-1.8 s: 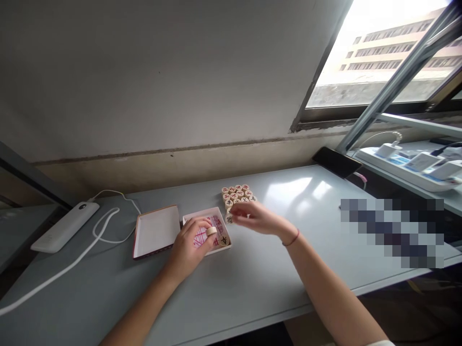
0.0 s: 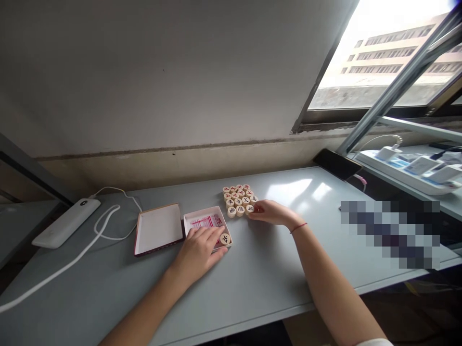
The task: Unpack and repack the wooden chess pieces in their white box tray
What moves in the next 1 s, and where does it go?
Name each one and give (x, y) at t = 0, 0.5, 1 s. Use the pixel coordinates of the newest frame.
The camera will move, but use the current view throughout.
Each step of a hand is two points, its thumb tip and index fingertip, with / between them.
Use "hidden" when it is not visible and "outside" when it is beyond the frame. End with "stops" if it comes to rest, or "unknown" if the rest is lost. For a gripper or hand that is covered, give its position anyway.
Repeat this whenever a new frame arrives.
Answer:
round wooden chess piece with black character: (225, 238) (223, 236) (261, 211)
right hand: (249, 216)/(261, 216) (227, 230)/(233, 233) (262, 207)/(270, 213)

